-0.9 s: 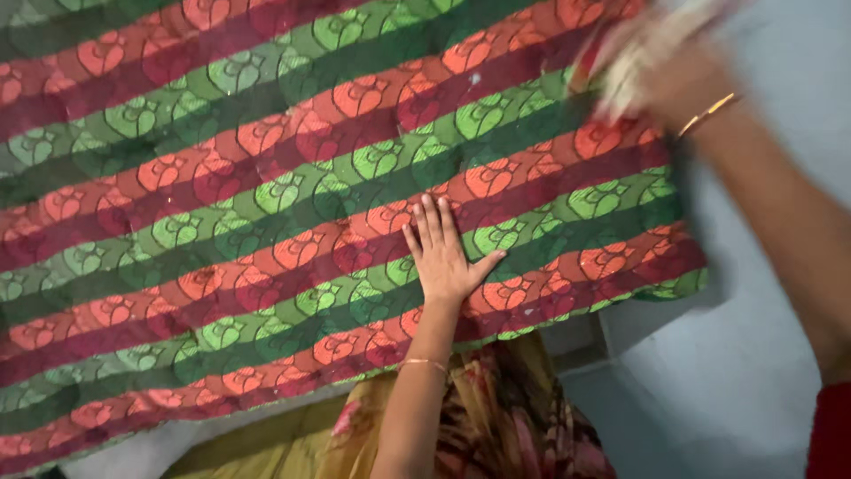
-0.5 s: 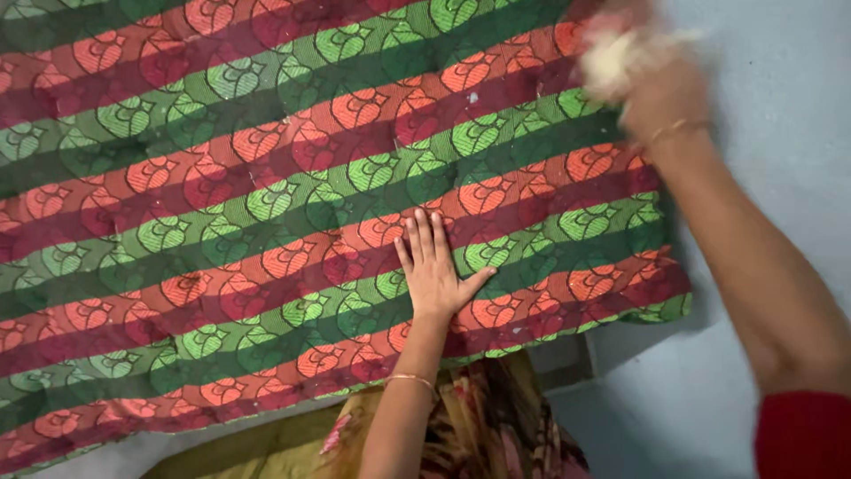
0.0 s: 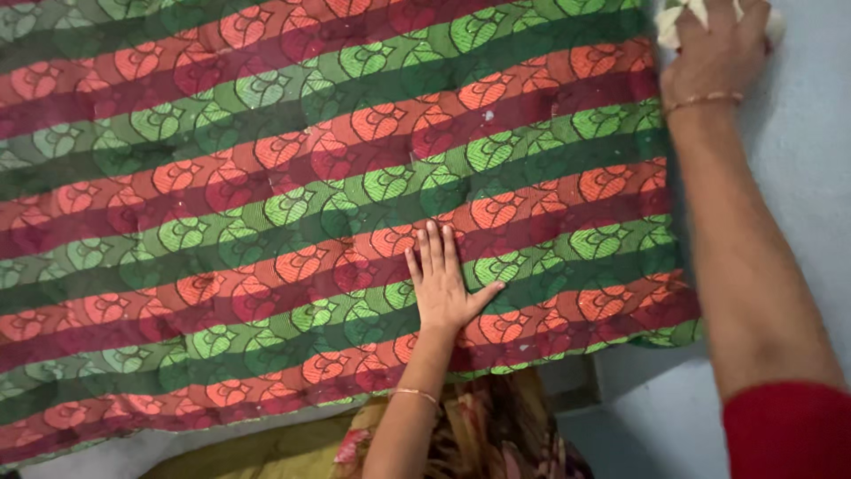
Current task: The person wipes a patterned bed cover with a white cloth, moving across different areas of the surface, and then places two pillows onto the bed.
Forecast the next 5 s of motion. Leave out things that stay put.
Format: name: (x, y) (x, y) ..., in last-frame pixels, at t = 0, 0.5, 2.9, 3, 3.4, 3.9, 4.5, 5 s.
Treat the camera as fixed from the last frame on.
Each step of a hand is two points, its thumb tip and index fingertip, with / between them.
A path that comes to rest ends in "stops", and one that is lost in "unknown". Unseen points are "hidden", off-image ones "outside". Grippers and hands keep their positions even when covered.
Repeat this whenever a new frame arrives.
white and red cloth: (711, 19) (583, 37) hidden (172, 50) (263, 42) (297, 152) (337, 103) (336, 84)
right hand: (616, 60)/(608, 53) (539, 84)/(528, 65) unknown

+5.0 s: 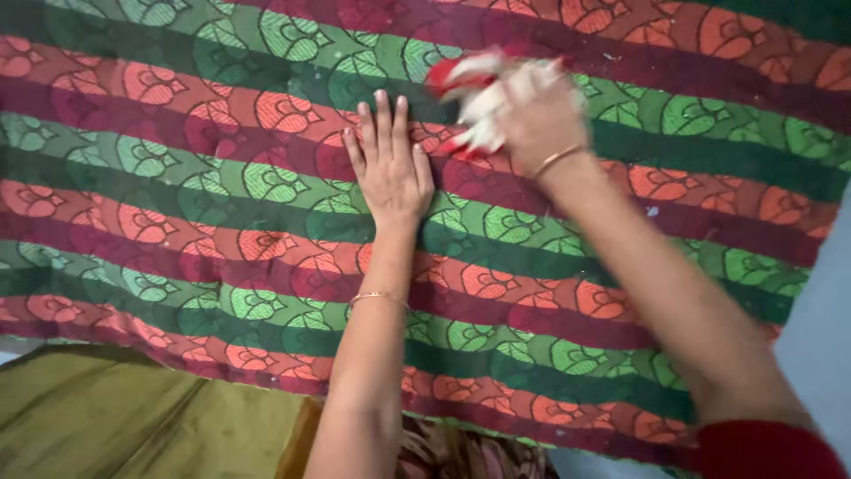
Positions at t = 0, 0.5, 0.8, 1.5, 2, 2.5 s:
white and red cloth: (499, 96) (555, 51) (501, 117) (505, 133) (538, 26) (470, 94)
right hand: (505, 114)/(503, 92) (539, 68)/(544, 68) (488, 129)/(487, 119) (486, 145)/(499, 128) (545, 74)/(565, 53) (488, 79)/(496, 73)

